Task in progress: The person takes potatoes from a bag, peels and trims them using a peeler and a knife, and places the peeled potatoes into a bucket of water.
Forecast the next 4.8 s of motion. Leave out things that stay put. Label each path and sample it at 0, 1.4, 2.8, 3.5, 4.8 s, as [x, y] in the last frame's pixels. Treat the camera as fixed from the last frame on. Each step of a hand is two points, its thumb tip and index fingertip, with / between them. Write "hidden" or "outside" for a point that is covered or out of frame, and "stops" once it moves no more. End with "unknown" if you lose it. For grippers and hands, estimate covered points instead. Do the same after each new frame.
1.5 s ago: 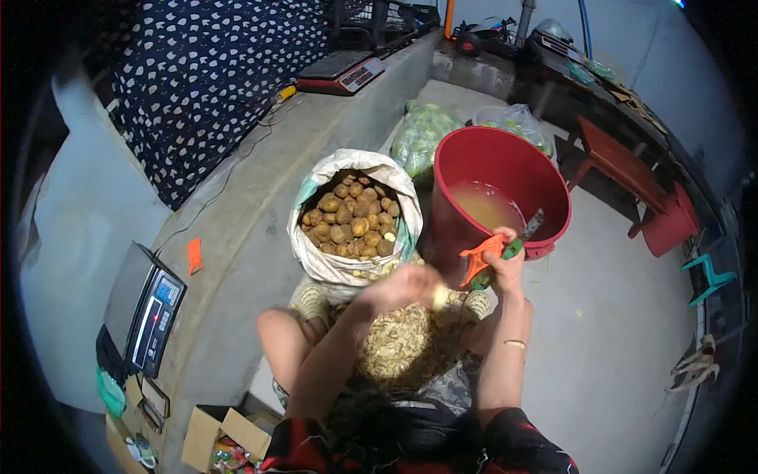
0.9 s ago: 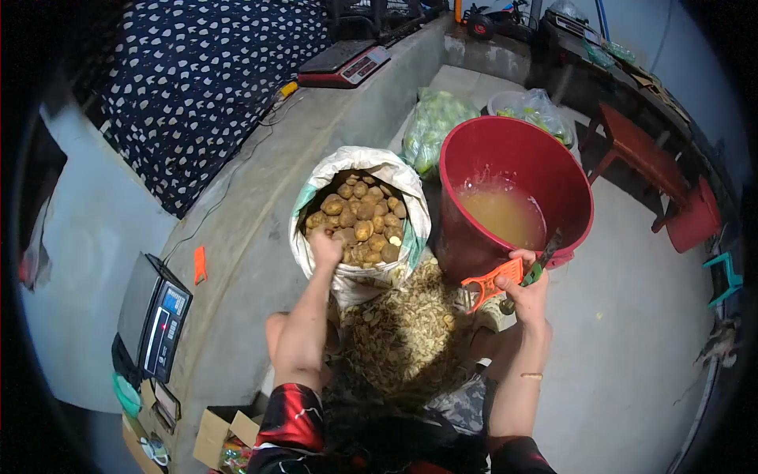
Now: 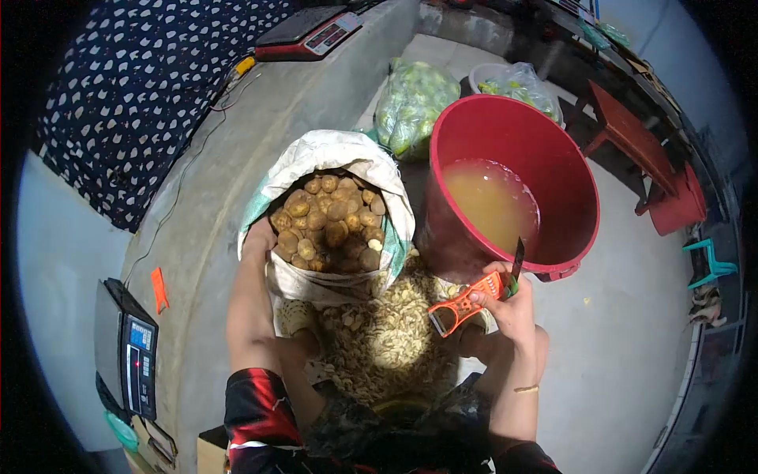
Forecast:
orange peeler: [467, 303] [426, 304] [375, 361] [388, 350] [418, 334]
green-handled knife: [515, 273] [457, 288] [385, 343] [411, 325] [461, 306]
potato: hidden hidden [351, 340] [350, 346] [377, 382]
left hand: [271, 232]/[266, 212] [302, 197]/[304, 180] [355, 352]/[346, 319] [331, 347]/[344, 323] [375, 398]/[378, 359]
right hand: [472, 295]/[486, 274] [423, 311]/[446, 275] [374, 363]/[385, 336] [388, 358]/[404, 331] [413, 337]/[429, 310]

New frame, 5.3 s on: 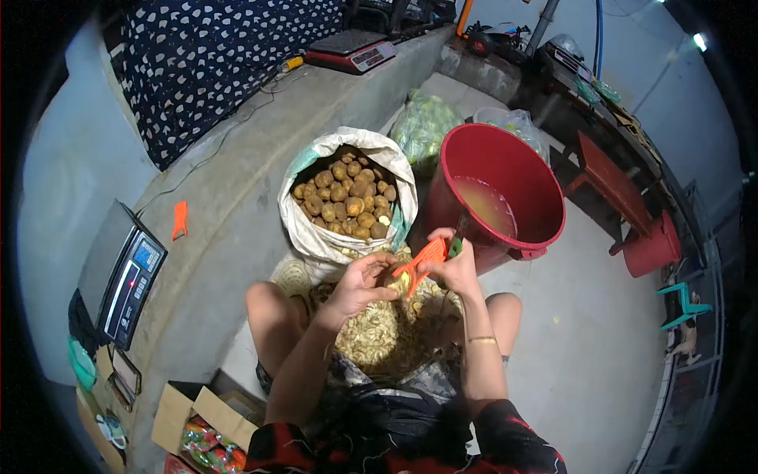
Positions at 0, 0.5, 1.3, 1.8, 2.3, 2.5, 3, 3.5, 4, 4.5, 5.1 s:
orange peeler: [420, 263] [420, 265] [419, 265] [423, 256] [380, 286] [382, 292] [391, 285] [385, 307] [382, 297] stops
green-handled knife: [457, 241] [459, 242] [454, 244] [456, 235] [387, 271] [390, 266] [404, 266] [399, 265] [392, 269] [400, 266] [392, 269]
potato: [397, 280] [395, 275] [393, 269] [395, 273] [371, 252] [369, 252] [372, 254] [373, 258] [374, 254] [371, 253] [377, 256]
left hand: [392, 294]/[395, 259] [389, 289]/[394, 255] [391, 285]/[391, 250] [392, 287]/[394, 255] [377, 267]/[363, 238] [373, 267]/[361, 239] [373, 271]/[365, 236] [373, 277]/[368, 240] [378, 275]/[368, 241] [373, 271]/[366, 237] [378, 274]/[370, 240]
right hand: [419, 263]/[433, 241] [417, 269]/[431, 244] [414, 268]/[427, 242] [417, 257]/[433, 234] [394, 281]/[397, 259] [386, 282]/[391, 261] [387, 285]/[397, 259] [383, 309]/[384, 282] [384, 293]/[383, 272] [382, 302]/[389, 278] [380, 291]/[392, 272]

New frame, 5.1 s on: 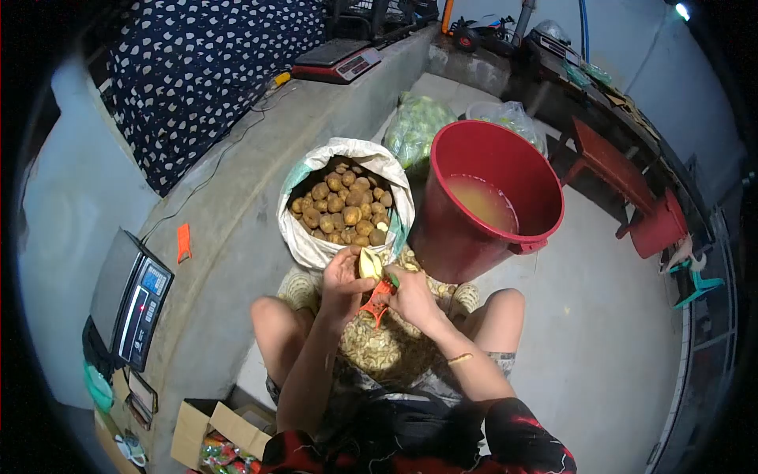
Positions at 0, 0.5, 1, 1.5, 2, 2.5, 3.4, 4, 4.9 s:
orange peeler: [378, 302] [385, 301] [380, 300] [373, 302] [382, 295] [429, 250] [414, 276] [417, 272] [430, 250]
green-handled knife: [387, 275] [395, 271] [389, 271] [382, 283] [395, 271] [469, 227] [451, 250] [459, 246] [472, 231]
potato: [370, 264] [366, 264] [369, 264] [366, 264] [366, 263] [386, 286] [390, 287] [394, 289] [375, 266]
left hand: [372, 282]/[362, 249] [373, 284]/[365, 255] [376, 286]/[356, 250] [372, 280]/[357, 250] [366, 281]/[362, 249] [383, 308]/[389, 272] [389, 308]/[391, 271] [391, 310]/[395, 273] [369, 270]/[376, 254]
right hand: [377, 298]/[387, 278] [383, 305]/[390, 284] [377, 300]/[383, 279] [382, 293]/[385, 269] [381, 293]/[392, 268] [427, 250]/[442, 232] [413, 275]/[425, 246] [418, 270]/[431, 244] [428, 249]/[444, 231]

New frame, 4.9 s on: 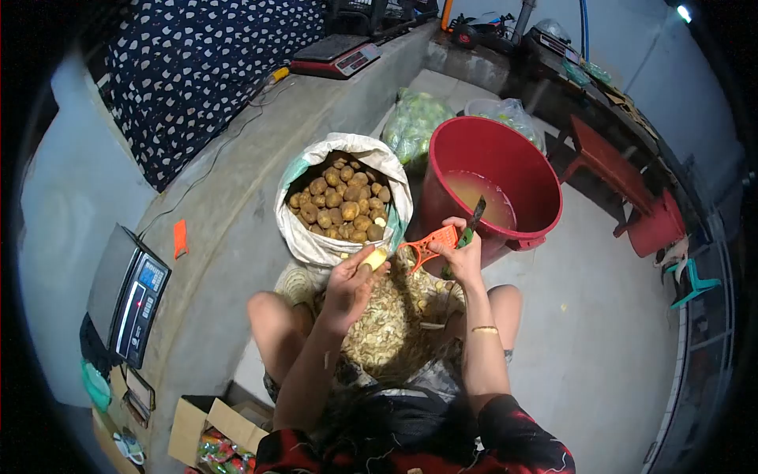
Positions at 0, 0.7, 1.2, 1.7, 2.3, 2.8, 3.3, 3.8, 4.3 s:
orange peeler: [429, 245] [420, 259] [457, 245] [503, 246] [460, 249] [460, 246] [455, 250] [451, 251] [447, 249]
green-handled knife: [470, 226] [455, 229] [500, 226] [537, 234] [492, 225] [489, 224] [479, 227] [474, 231] [469, 232]
potato: [373, 261] [386, 283] [403, 300] [462, 159] hidden hidden hidden hidden hidden
left hand: [368, 265]/[374, 249] [394, 295]/[394, 274] [407, 304]/[411, 294] [455, 201]/[457, 202] [293, 206]/[291, 198] [294, 220]/[294, 209] [308, 212]/[300, 203] [302, 225]/[299, 215] [308, 212]/[302, 202]
right hand: [427, 245]/[442, 226] [418, 259]/[428, 235] [458, 240]/[471, 220] [505, 238]/[514, 225] [462, 243]/[472, 228] [461, 240]/[470, 228] [456, 243]/[467, 229] [453, 244]/[464, 229] [447, 241]/[459, 227]

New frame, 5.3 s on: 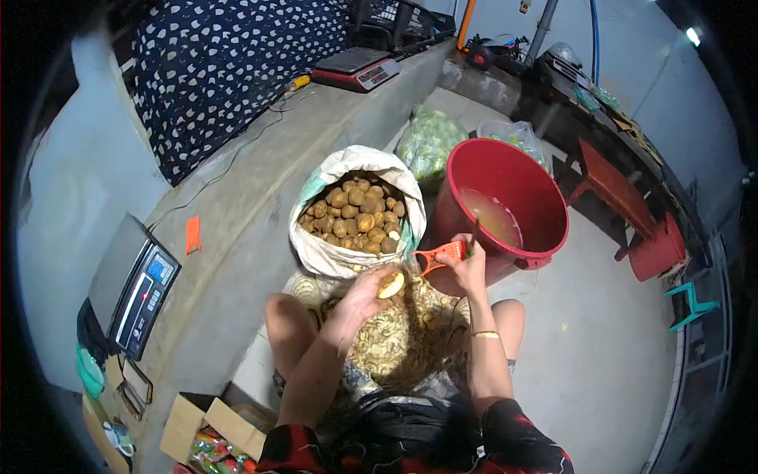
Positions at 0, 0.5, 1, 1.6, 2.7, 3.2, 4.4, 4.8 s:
orange peeler: [441, 256] [408, 280] [423, 267] [438, 264] [444, 256] [441, 261] [439, 268] [446, 255]
green-handled knife: [470, 245] [437, 268] [453, 253] [466, 250] [481, 240] stops
potato: [391, 284] [388, 286] [388, 268] [393, 255] [412, 277] stops
left hand: [389, 264]/[399, 268] [384, 262]/[394, 263] [379, 262]/[390, 265] [381, 244]/[392, 240] [405, 297]/[412, 264] [412, 294]/[416, 263] stops
right hand: [438, 255]/[453, 241] [410, 277]/[423, 257] [419, 269]/[432, 253] [434, 264]/[448, 249] [442, 260]/[457, 240] [439, 258]/[456, 241] [437, 264]/[454, 242] [444, 253]/[459, 237]

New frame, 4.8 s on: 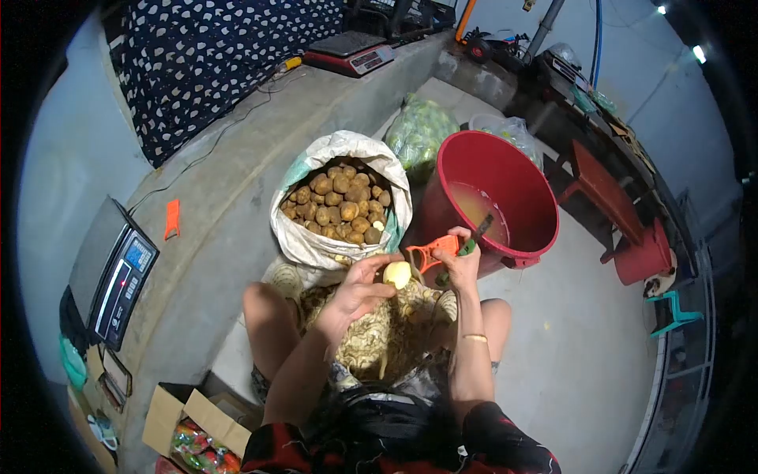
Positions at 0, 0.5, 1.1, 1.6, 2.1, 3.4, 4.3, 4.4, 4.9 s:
orange peeler: [432, 251] [434, 255] [429, 255] [430, 254] [428, 257] [424, 266] [434, 257] [426, 266] [433, 254]
left hand: [395, 292]/[401, 258] [396, 303]/[403, 265] [396, 293]/[403, 258] [393, 290]/[400, 259] [391, 288]/[400, 258] [389, 278]/[401, 257] [395, 290]/[397, 268] [397, 294]/[400, 272] [393, 284]/[400, 270]
right hand: [431, 249]/[447, 233] [434, 251]/[449, 235] [430, 253]/[447, 235] [427, 256]/[445, 236] [425, 257]/[443, 239] [425, 261]/[444, 239] [434, 255]/[447, 236] [424, 264]/[436, 242] [432, 252]/[449, 236]

